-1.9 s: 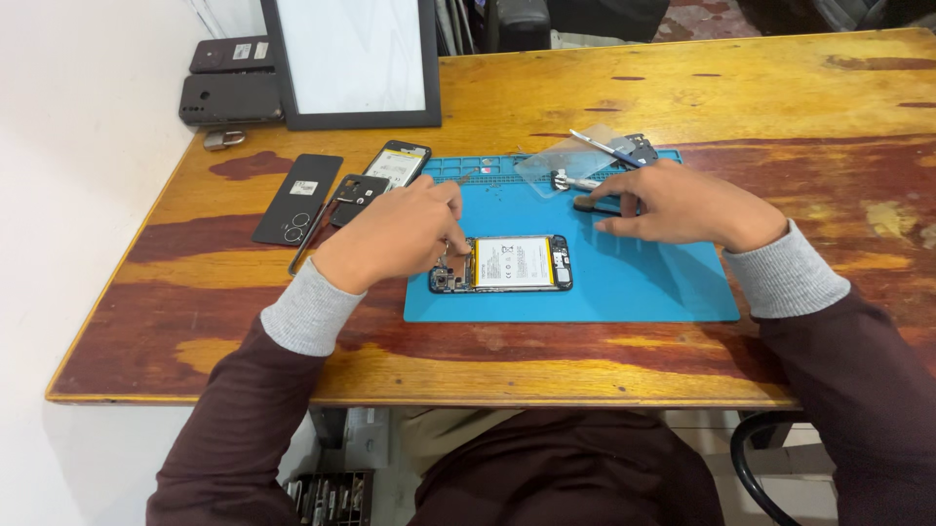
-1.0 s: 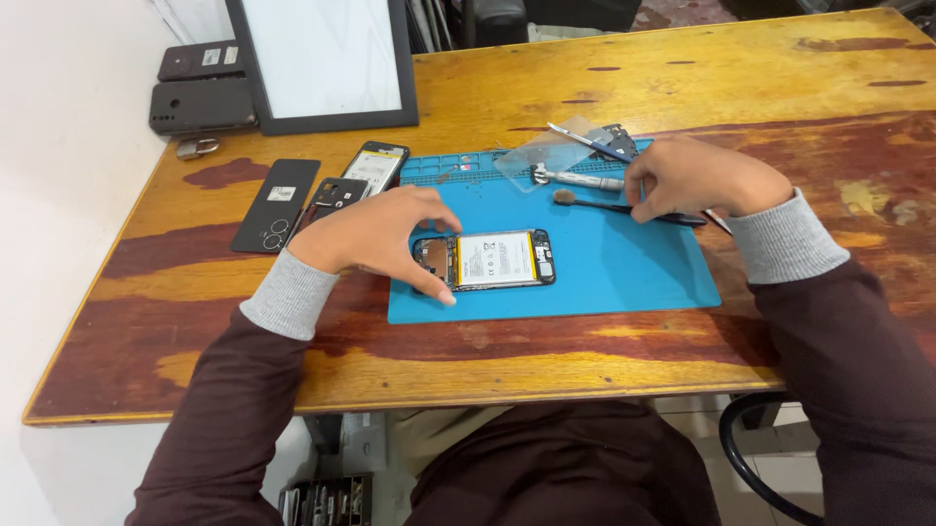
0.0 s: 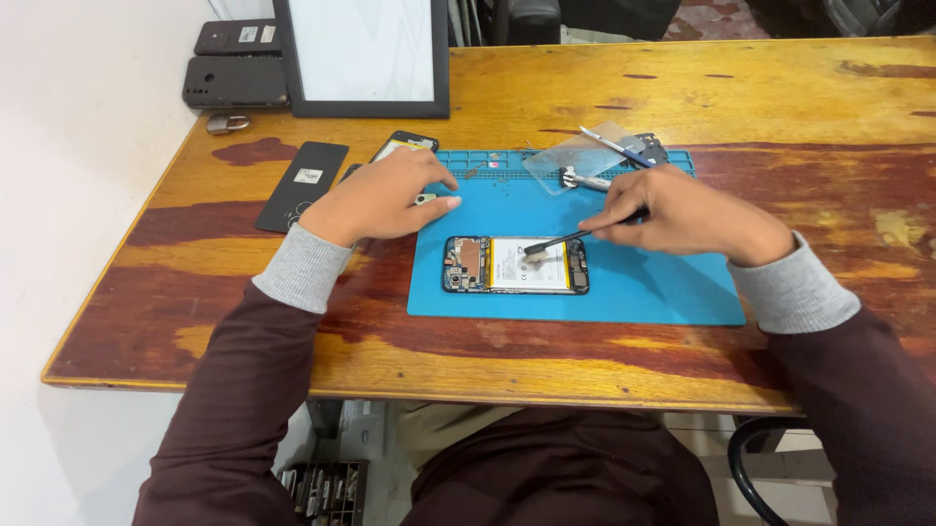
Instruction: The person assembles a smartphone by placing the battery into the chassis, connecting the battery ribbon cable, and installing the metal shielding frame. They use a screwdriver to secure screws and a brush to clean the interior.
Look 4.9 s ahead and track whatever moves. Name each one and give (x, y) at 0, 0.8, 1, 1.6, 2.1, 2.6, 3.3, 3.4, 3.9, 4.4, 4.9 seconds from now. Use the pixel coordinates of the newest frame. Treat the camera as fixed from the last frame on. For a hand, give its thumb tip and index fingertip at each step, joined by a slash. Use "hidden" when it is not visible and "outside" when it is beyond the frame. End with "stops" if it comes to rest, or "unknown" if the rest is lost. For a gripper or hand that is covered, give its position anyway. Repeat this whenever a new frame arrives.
black-handled cleaning brush: (588, 231) (556, 231) (577, 229) (612, 232) (606, 240) (625, 207) (644, 220) stops
phone mid-frame with black shield plate: (350, 175) (350, 175) (350, 175) (350, 175) (350, 175) (350, 175) (357, 218) (360, 221) (442, 198) (579, 242) (630, 196)
left hand: (452, 206)/(449, 191) (469, 307)/(486, 226) (471, 306)/(495, 224) (500, 302)/(511, 252) (475, 301)/(504, 242) (449, 238)/(441, 194) (399, 198)/(347, 161) (398, 200)/(344, 168) (456, 221)/(441, 155) (552, 300)/(569, 230) (552, 235)/(542, 134)
right hand: (605, 242)/(579, 228) (571, 244)/(546, 224) (587, 244)/(564, 226) (624, 248)/(612, 234) (620, 256)/(601, 240) (632, 225)/(631, 212) (645, 233)/(658, 219) (643, 235)/(658, 219) (641, 233)/(654, 218) (640, 234)/(660, 216) (637, 232)/(655, 210)

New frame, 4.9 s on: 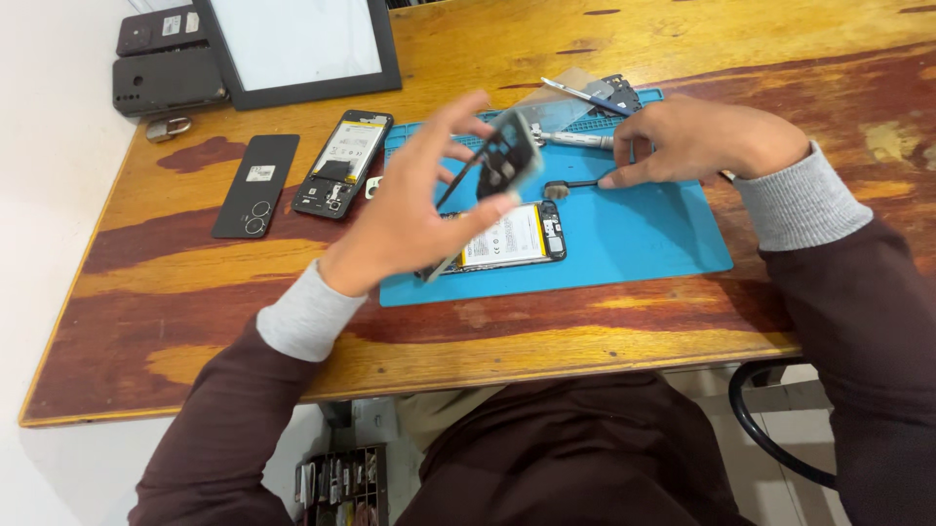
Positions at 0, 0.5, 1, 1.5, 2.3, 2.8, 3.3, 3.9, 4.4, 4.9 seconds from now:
phone mid-frame with black shield plate: hidden (427, 119) (441, 121) (433, 120) (443, 127) (451, 122) (456, 124) (462, 125) stops
left hand: (507, 211)/(480, 101) (365, 77)/(380, 88) (389, 95)/(386, 136) (384, 91)/(373, 135) stops
right hand: (608, 191)/(627, 165) (547, 218)/(528, 172) (534, 200)/(543, 52) (541, 159)/(534, 140) (549, 130)/(529, 129) (551, 127)/(528, 128) (552, 130)/(528, 127) (549, 130)/(530, 130) (553, 123)/(532, 129) (555, 124)/(534, 131)

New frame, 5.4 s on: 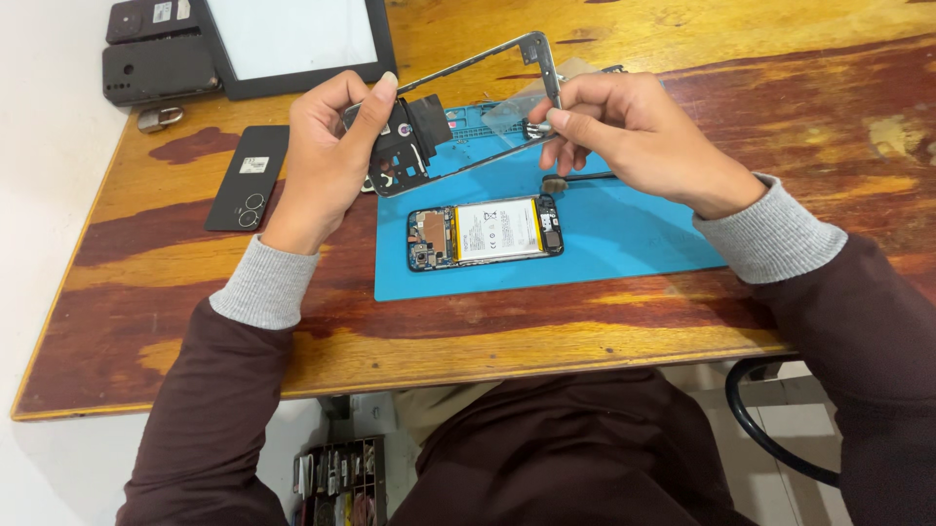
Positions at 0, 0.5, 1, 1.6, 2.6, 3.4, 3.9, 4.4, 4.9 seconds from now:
phone mid-frame with black shield plate: (462, 114) (460, 110) (462, 103) (461, 110) (480, 216) (482, 233) (479, 225) (481, 229) (481, 220)
left hand: (389, 83)/(376, 130) (386, 82)/(376, 123) (383, 84)/(376, 122) (385, 85)/(376, 124) (439, 188)/(446, 194) (440, 279)/(450, 201) (446, 275)/(444, 198) (434, 287)/(450, 200) (439, 262)/(449, 178)
right hand: (554, 120)/(539, 132) (555, 115)/(533, 123) (560, 105)/(533, 95) (558, 110)/(538, 87) (534, 226)/(529, 174) (539, 201)/(528, 196) (531, 270)/(520, 180) (533, 268)/(516, 187) (529, 249)/(520, 182)

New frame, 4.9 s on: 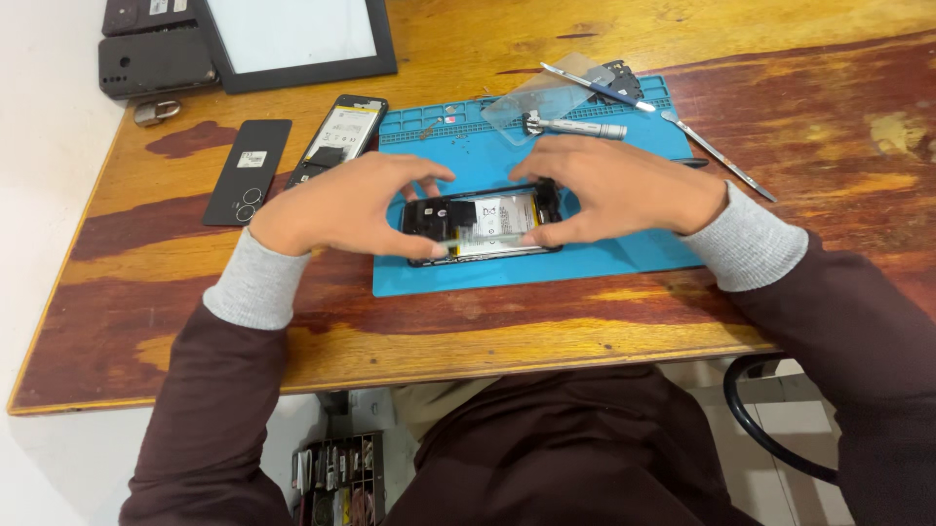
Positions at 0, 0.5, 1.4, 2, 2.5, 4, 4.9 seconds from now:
phone mid-frame with black shield plate: (481, 216) (483, 191) (480, 175) (480, 174) (478, 169) (393, 82) (450, 128)
left hand: (439, 258)/(450, 174) (433, 206)/(443, 173) (424, 161)/(423, 191) (422, 159)/(439, 177) (420, 156)/(440, 174) (277, 34)/(293, 53) (371, 92)/(349, 55)
right hand: (529, 246)/(521, 179) (534, 208)/(528, 178) (531, 176)/(537, 176) (531, 177)/(537, 177) (535, 163)/(544, 164) (578, 136)/(583, 114) (535, 197)/(523, 99)

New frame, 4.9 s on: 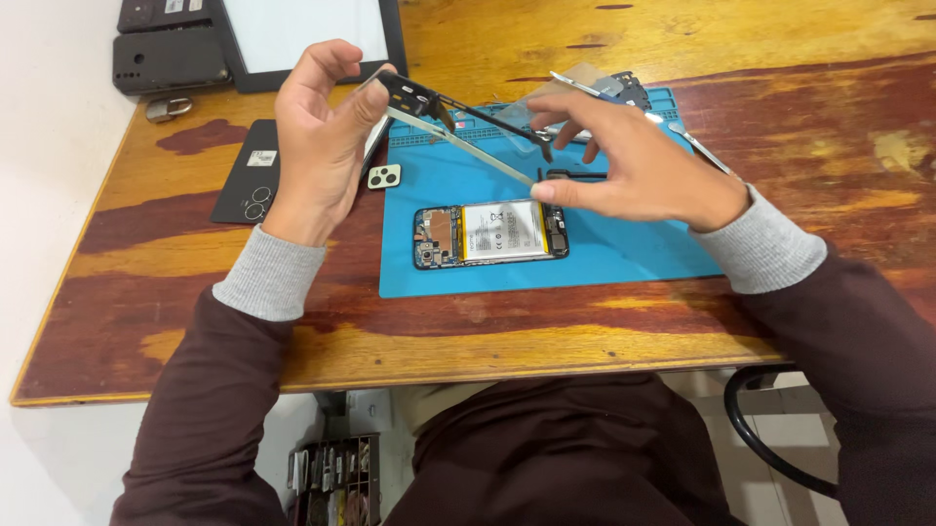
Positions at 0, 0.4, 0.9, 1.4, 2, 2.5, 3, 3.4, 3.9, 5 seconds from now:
phone mid-frame with black shield plate: (459, 129) (473, 142) (480, 146) (484, 158) (487, 209) (489, 192) (487, 217) (488, 227) stops
left hand: (382, 91)/(360, 53) (404, 116)/(380, 56) (414, 120)/(396, 74) (428, 134)/(409, 90) (439, 248)/(448, 176) (439, 203)/(446, 175) (436, 273)/(458, 181) (436, 279)/(456, 199) (436, 284)/(456, 202) (429, 284)/(460, 196)
right hand: (542, 200)/(533, 102) (537, 206)/(524, 120) (541, 203)/(541, 172) (544, 198)/(556, 191) (539, 195)/(548, 190) (540, 194)/(553, 188) stops

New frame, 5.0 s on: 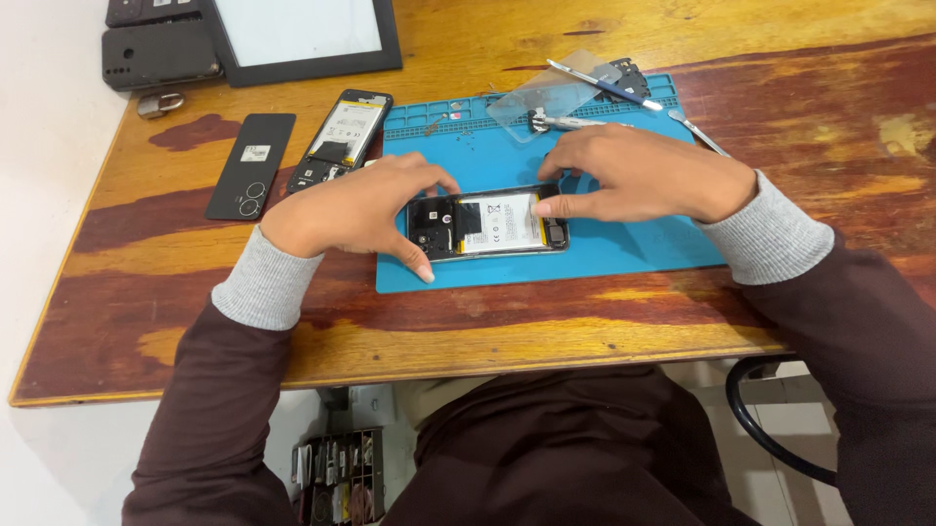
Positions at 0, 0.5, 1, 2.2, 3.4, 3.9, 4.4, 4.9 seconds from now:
left hand: (428, 281)/(458, 192) (445, 271)/(472, 209) (455, 268)/(458, 258) (446, 276)/(461, 200) (451, 276)/(458, 198) (432, 271)/(433, 194) (435, 274)/(430, 197) (436, 273)/(437, 208)
right hand: (542, 213)/(549, 176) (542, 217)/(548, 176) (542, 217)/(547, 173) (557, 261)/(534, 179) (563, 266)/(533, 182) (559, 261)/(535, 175) (539, 266)/(523, 181) (537, 261)/(513, 185)

